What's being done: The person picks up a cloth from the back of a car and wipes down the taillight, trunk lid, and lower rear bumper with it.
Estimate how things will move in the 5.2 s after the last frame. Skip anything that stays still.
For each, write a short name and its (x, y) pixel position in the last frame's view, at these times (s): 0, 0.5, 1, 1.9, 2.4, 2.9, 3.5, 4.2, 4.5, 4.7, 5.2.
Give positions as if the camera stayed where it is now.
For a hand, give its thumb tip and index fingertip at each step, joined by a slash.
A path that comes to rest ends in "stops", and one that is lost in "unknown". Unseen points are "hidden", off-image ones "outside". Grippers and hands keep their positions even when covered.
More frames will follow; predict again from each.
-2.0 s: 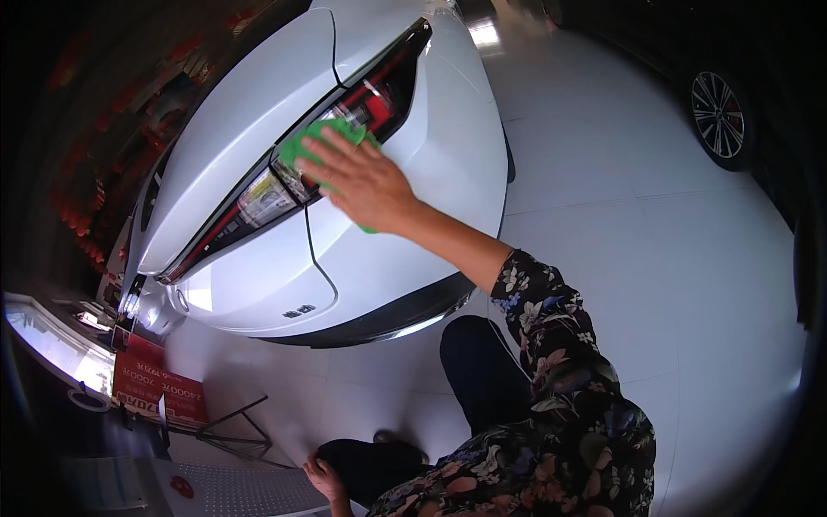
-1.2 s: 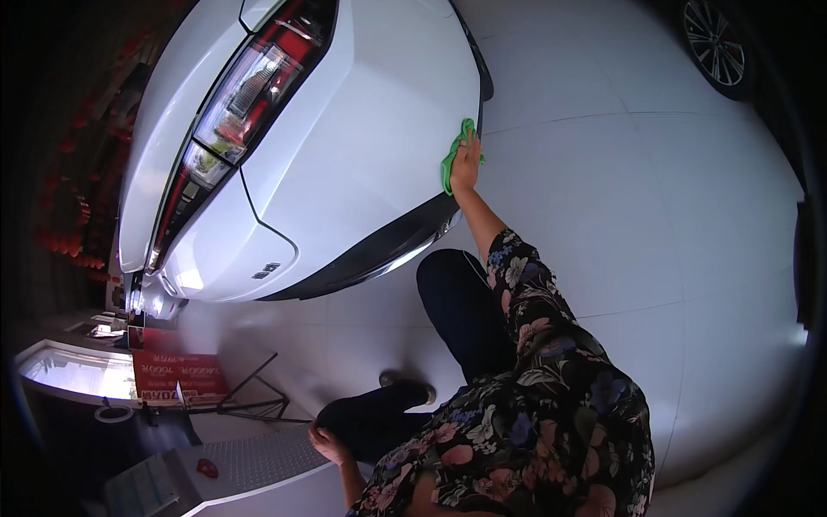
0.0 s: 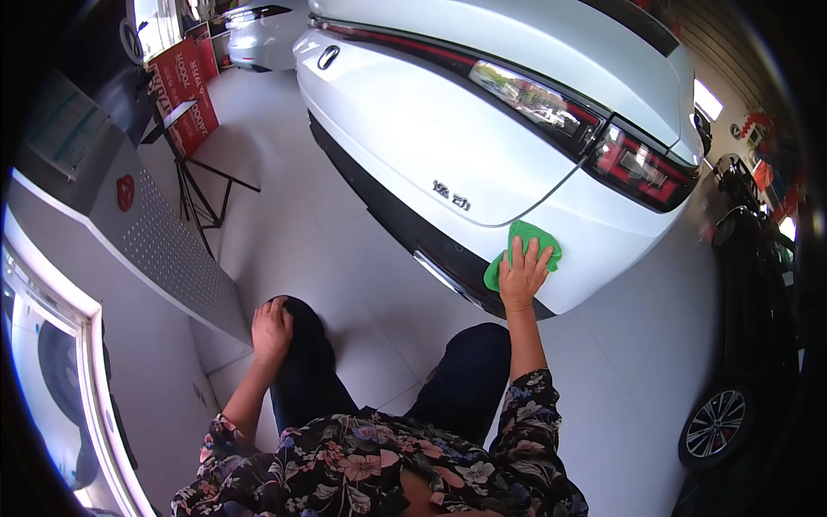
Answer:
green cleaning cloth: (523, 253) (529, 174) (404, 130) (456, 250) (401, 226) (381, 207) (414, 319) (388, 350) (409, 366) (400, 357) (445, 358)
left hand: (285, 311)/(286, 301) (370, 299)/(374, 293) (371, 290)/(375, 288) (369, 292)/(370, 288) (370, 290)/(372, 286) (373, 284)/(372, 278) (370, 311)/(371, 302) (371, 319)/(387, 329) (382, 342)/(387, 344) (400, 363)/(402, 356) (395, 345)/(386, 349)
right hand: (510, 254)/(520, 235) (524, 174)/(528, 140) (397, 135)/(380, 105) (459, 255)/(440, 239) (407, 228)/(391, 212) (377, 214)/(365, 201) (433, 302)/(426, 298) (408, 350)/(407, 339) (414, 356)/(413, 349) (416, 357)/(412, 348) (514, 352)/(490, 357)

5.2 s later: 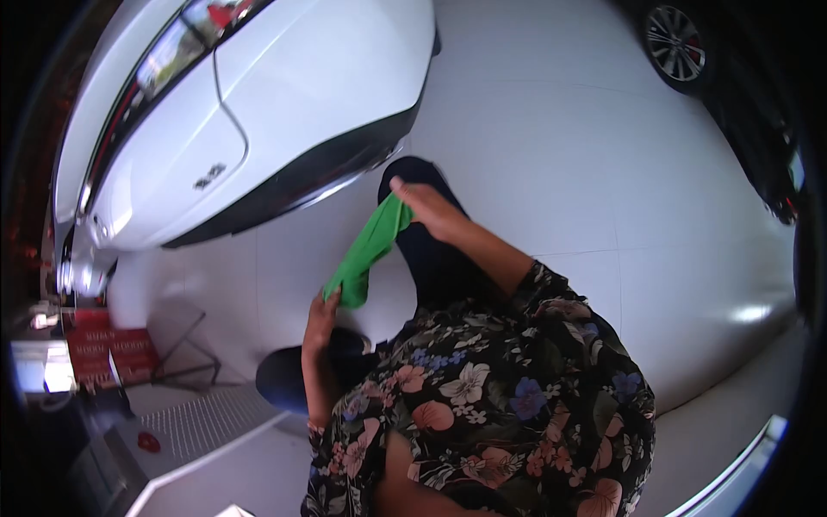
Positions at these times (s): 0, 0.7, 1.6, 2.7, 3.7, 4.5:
green cleaning cloth: (368, 251) (353, 301) (345, 297) (333, 292) (381, 291) (361, 321)
left hand: (335, 289)/(340, 296) (315, 286)/(336, 274) (325, 504)/(324, 503) outside outside (299, 452)/(280, 446)
right hand: (395, 180)/(391, 207) (354, 287)/(342, 279) (338, 294)/(326, 287) (330, 291)/(318, 288) (380, 287)/(371, 285) (366, 316)/(354, 314)

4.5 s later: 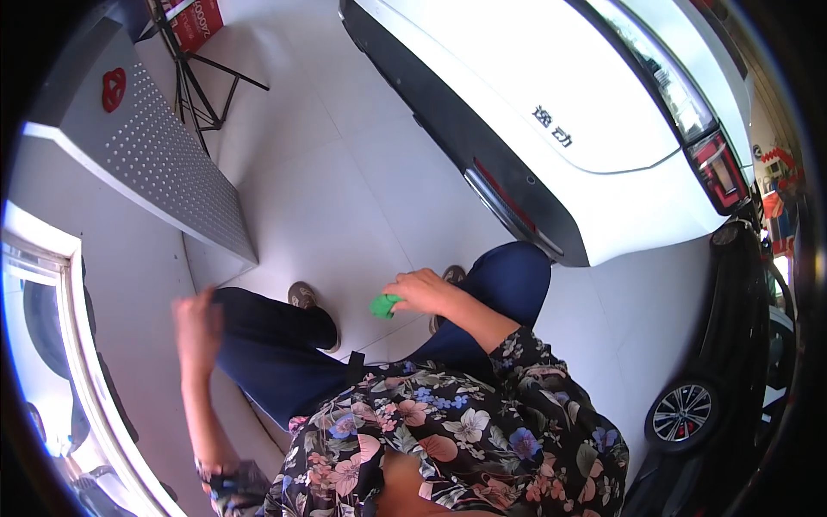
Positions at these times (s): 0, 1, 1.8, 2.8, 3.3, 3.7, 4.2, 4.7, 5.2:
green cleaning cloth: (386, 305) (315, 228) (314, 266) (337, 263) (275, 198) (271, 196) (272, 192) (255, 190) (311, 224)
left hand: (213, 313)/(207, 289) (327, 242)/(331, 230) (310, 267)/(311, 262) (346, 265)/(346, 259) (291, 198)/(293, 191) (288, 195)/(289, 188) (268, 197)/(270, 188) (276, 190)/(275, 182) (331, 236)/(331, 229)
right hand: (395, 309)/(389, 294) (253, 499)/(229, 474) (232, 484)/(227, 458) (231, 493)/(225, 472) (217, 497)/(193, 457) (210, 343)/(224, 311) (231, 352)/(226, 311) (241, 463)/(229, 449) (231, 416)/(255, 399)

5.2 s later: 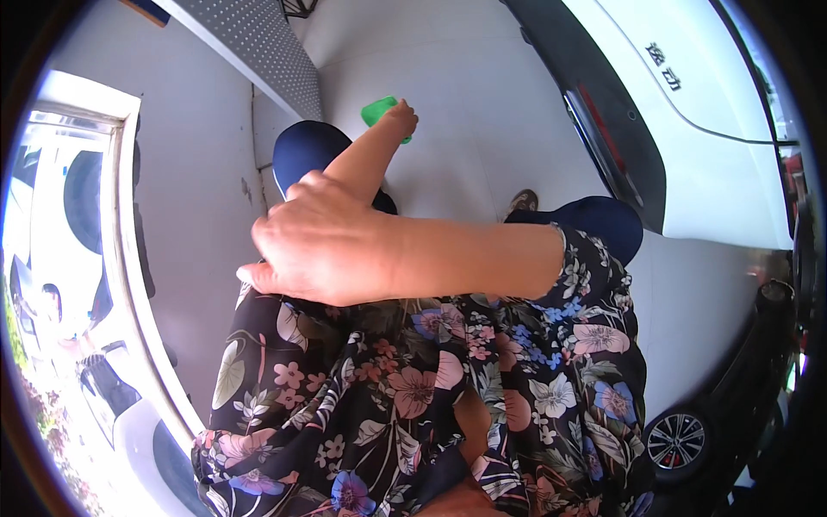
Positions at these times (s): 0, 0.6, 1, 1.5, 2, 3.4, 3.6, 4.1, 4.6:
green cleaning cloth: (384, 115) (336, 81) (314, 93) (338, 103) (410, 156) (455, 170) (445, 164) (417, 138) (430, 162)
left hand: (404, 129)/(404, 124) (347, 85)/(350, 79) (327, 95)/(330, 89) (367, 112)/(365, 108) (432, 173)/(431, 167) (479, 182)/(476, 177) (472, 176)/(470, 170) (444, 152)/(444, 145) (453, 168)/(452, 164)
right hand: (256, 275)/(294, 260) (271, 376)/(220, 332) (270, 338)/(246, 283) (232, 400)/(209, 377) (266, 364)/(247, 364) (313, 332)/(299, 324) (295, 377)/(277, 366) (336, 276)/(325, 267) (322, 328)/(323, 321)

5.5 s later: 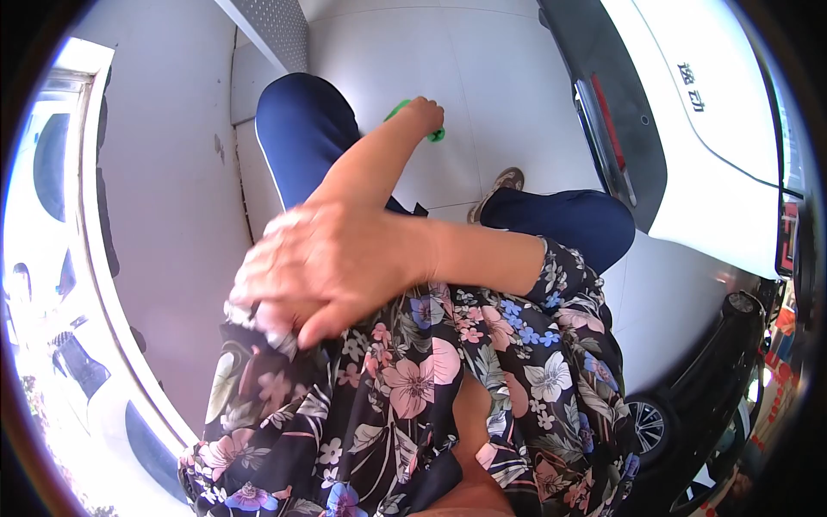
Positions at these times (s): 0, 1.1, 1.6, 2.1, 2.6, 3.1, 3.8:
green cleaning cloth: (413, 119) (351, 80) (338, 77) (403, 108) (375, 75) (387, 104) (453, 139)
left hand: (422, 127)/(426, 121) (358, 91)/(363, 82) (360, 96)/(360, 91) (404, 120)/(410, 114) (386, 62)/(378, 60) (405, 123)/(407, 114) (462, 114)/(459, 122)
right hand: (304, 344)/(248, 291) (236, 318)/(237, 283) (258, 162)/(273, 152) (249, 140)/(264, 145) (360, 234)/(348, 225) (389, 162)/(360, 144) (460, 166)/(475, 128)

